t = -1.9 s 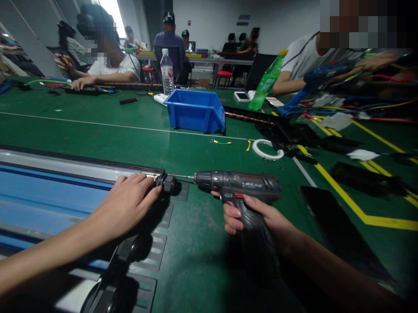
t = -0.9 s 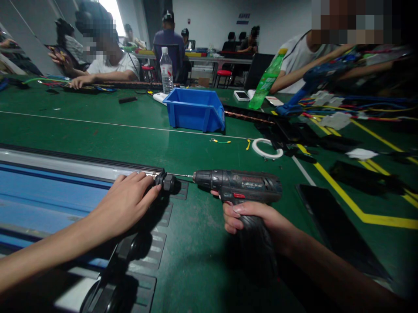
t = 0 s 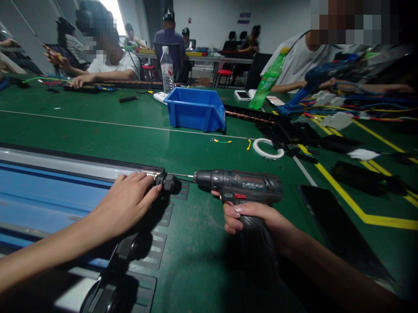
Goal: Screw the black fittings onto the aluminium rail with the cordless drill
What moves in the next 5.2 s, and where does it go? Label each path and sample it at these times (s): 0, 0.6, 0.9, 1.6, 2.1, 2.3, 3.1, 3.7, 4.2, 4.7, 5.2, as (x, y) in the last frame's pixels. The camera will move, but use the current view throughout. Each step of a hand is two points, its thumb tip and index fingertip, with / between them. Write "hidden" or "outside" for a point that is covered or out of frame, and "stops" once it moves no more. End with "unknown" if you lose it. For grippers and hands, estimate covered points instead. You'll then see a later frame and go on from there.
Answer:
right hand: (234, 206)/(218, 193) (234, 206)/(218, 194) (234, 207)/(219, 195) (235, 207)/(220, 197) (236, 206)/(218, 193) (236, 208)/(219, 194) (235, 207)/(219, 195) (235, 206)/(220, 196) (237, 206)/(220, 196) (236, 206)/(225, 206) (236, 206)/(225, 204)

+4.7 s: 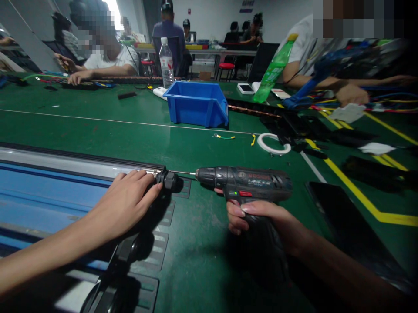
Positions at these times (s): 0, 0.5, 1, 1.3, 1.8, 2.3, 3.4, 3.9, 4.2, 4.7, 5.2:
right hand: (242, 205)/(230, 206) (242, 205)/(230, 203) (241, 207)/(227, 199) (240, 207)/(229, 204) (241, 207)/(228, 204) (242, 208)/(238, 213) (244, 207)/(228, 201) (241, 206)/(235, 211) (240, 206)/(228, 201) (241, 206)/(241, 217) (242, 206)/(241, 216)

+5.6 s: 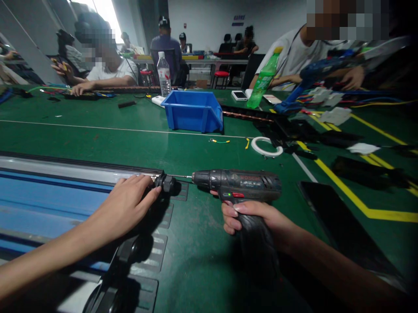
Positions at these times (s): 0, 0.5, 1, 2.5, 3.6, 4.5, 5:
right hand: (235, 206)/(226, 208) (236, 205)/(222, 198) (235, 205)/(220, 197) (235, 205)/(222, 202) (235, 206)/(228, 209) (234, 205)/(228, 210) (234, 205)/(217, 194)

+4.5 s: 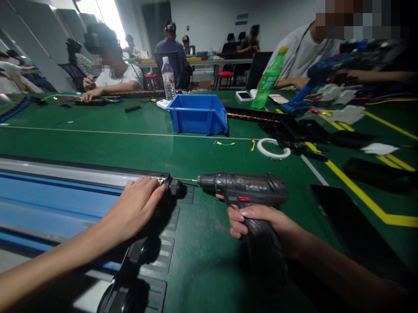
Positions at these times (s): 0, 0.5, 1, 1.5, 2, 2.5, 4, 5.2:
right hand: (241, 209)/(234, 214) (241, 209)/(223, 198) (238, 207)/(223, 198) (240, 207)/(222, 196) (239, 206)/(221, 195) (237, 203)/(230, 203) (236, 204)/(234, 211) (236, 204)/(233, 210)

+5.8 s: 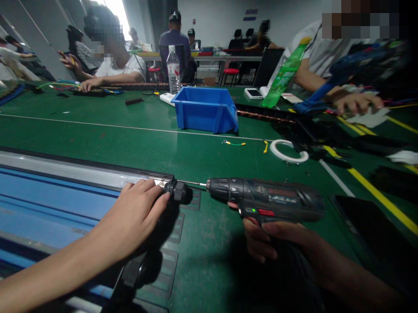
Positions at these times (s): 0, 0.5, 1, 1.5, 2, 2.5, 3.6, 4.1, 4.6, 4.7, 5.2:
right hand: (263, 224)/(252, 225) (263, 224)/(260, 232) (262, 224)/(268, 242) (262, 223)/(268, 240) (264, 223)/(244, 217) (272, 220)/(246, 217) (263, 224)/(265, 236) (264, 223)/(266, 236) (262, 223)/(257, 228) (262, 223)/(264, 234) (263, 223)/(260, 230)

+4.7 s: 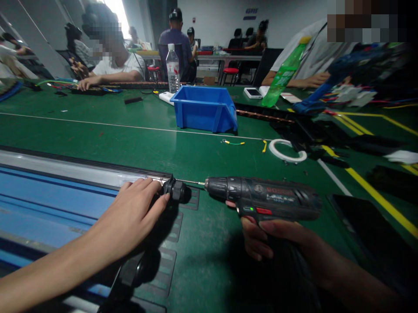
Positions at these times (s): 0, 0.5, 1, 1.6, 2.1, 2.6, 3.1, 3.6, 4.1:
right hand: (259, 221)/(261, 233) (260, 222)/(257, 228) (260, 221)/(252, 224) (260, 220)/(250, 224) (259, 220)/(259, 232) (259, 222)/(249, 222) (261, 222)/(251, 223) (260, 223)/(251, 223) (258, 220)/(256, 228)

